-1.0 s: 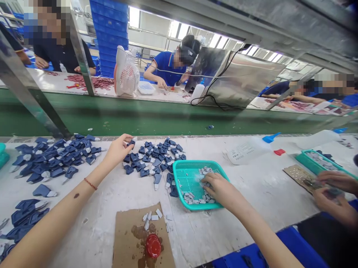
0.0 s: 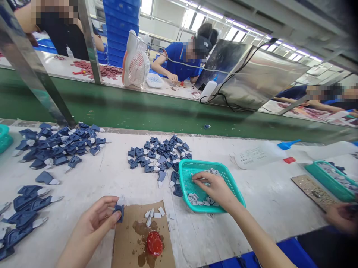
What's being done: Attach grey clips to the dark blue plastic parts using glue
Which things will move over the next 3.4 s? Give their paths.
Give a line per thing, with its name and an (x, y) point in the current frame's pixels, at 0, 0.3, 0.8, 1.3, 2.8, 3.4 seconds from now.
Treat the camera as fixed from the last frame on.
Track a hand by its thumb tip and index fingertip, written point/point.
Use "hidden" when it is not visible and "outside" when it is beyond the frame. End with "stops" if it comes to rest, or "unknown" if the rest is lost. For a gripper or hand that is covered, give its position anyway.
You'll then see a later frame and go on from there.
dark blue plastic part: (119, 210) (128, 214) (130, 220) (123, 234) (125, 244) (127, 245)
small grey clip: (193, 179) (196, 181) (196, 181) (157, 243) (151, 241) (143, 241)
left hand: (123, 207)/(120, 201) (129, 213)/(126, 208) (131, 218)/(129, 217) (125, 233)/(124, 230) (132, 241)/(133, 236) (137, 243)/(139, 235)
right hand: (195, 179)/(192, 181) (198, 181)/(195, 181) (197, 182)/(197, 184) (163, 243)/(159, 250) (153, 240)/(153, 249) (146, 243)/(144, 249)

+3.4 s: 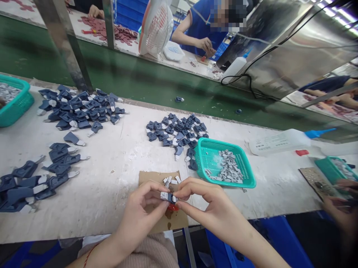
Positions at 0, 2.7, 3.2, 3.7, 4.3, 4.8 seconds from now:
dark blue plastic part: (168, 197) (131, 78) (137, 76) (142, 48) (142, 48) hidden
dark blue plastic part: hidden (139, 80) (151, 85) (163, 90) (165, 97) hidden
dark blue plastic part: (180, 99) (180, 99) (180, 99) (180, 99) (180, 99) (199, 87)
left hand: (167, 200)/(168, 194) (130, 96)/(126, 94) (131, 84)/(129, 79) (164, 91)/(160, 89) (171, 101)/(167, 102) (183, 97)/(180, 93)

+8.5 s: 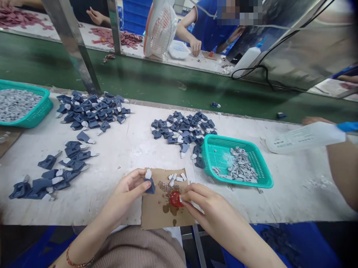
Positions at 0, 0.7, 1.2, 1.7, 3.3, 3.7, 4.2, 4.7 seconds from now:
dark blue plastic part: (149, 182) (165, 189) (165, 190) (169, 190) (173, 79) (162, 84) stops
small grey clip: (181, 199) (182, 192) (172, 191) (177, 194) hidden hidden hidden hidden
dark blue plastic part: (215, 105) (215, 105) (215, 105) (215, 105) (215, 105) (212, 74) hidden hidden
dark blue plastic part: (281, 115) (281, 115) (281, 115) (281, 115) (281, 115) (281, 115) (315, 86) (319, 93)
glue bottle with blue nozzle: (307, 138) (307, 138) (307, 138) (307, 138) (307, 138) (307, 138) (314, 141) (310, 141)
left hand: (154, 179)/(153, 177) (168, 191)/(165, 187) (169, 193)/(167, 188) (173, 194)/(168, 188) (163, 92)/(161, 88) (177, 97)/(176, 93) (233, 111)/(233, 106) (232, 115)/(231, 112)
right hand: (185, 199)/(183, 206) (186, 193)/(184, 196) (175, 191)/(171, 194) (184, 176)/(168, 174) (301, 200)/(296, 194) (317, 151)/(332, 152) (295, 144)/(301, 145) (298, 144)/(303, 145)

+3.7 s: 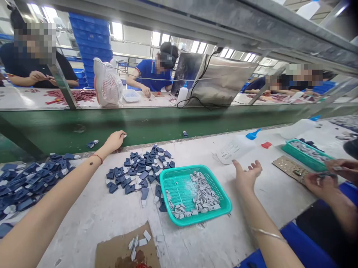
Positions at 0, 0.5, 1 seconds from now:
left hand: (128, 138)/(127, 135) (178, 139)/(177, 134) (179, 142)/(178, 139)
right hand: (241, 159)/(250, 157) (230, 154)/(234, 153) (232, 154)/(235, 153)

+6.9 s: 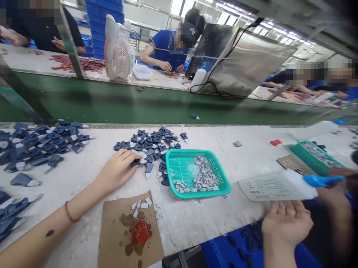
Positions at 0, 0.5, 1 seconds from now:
dark blue plastic part: (138, 162) (141, 168) (140, 172)
left hand: (137, 164)/(141, 160) (141, 172)/(144, 166) (142, 175)/(144, 170)

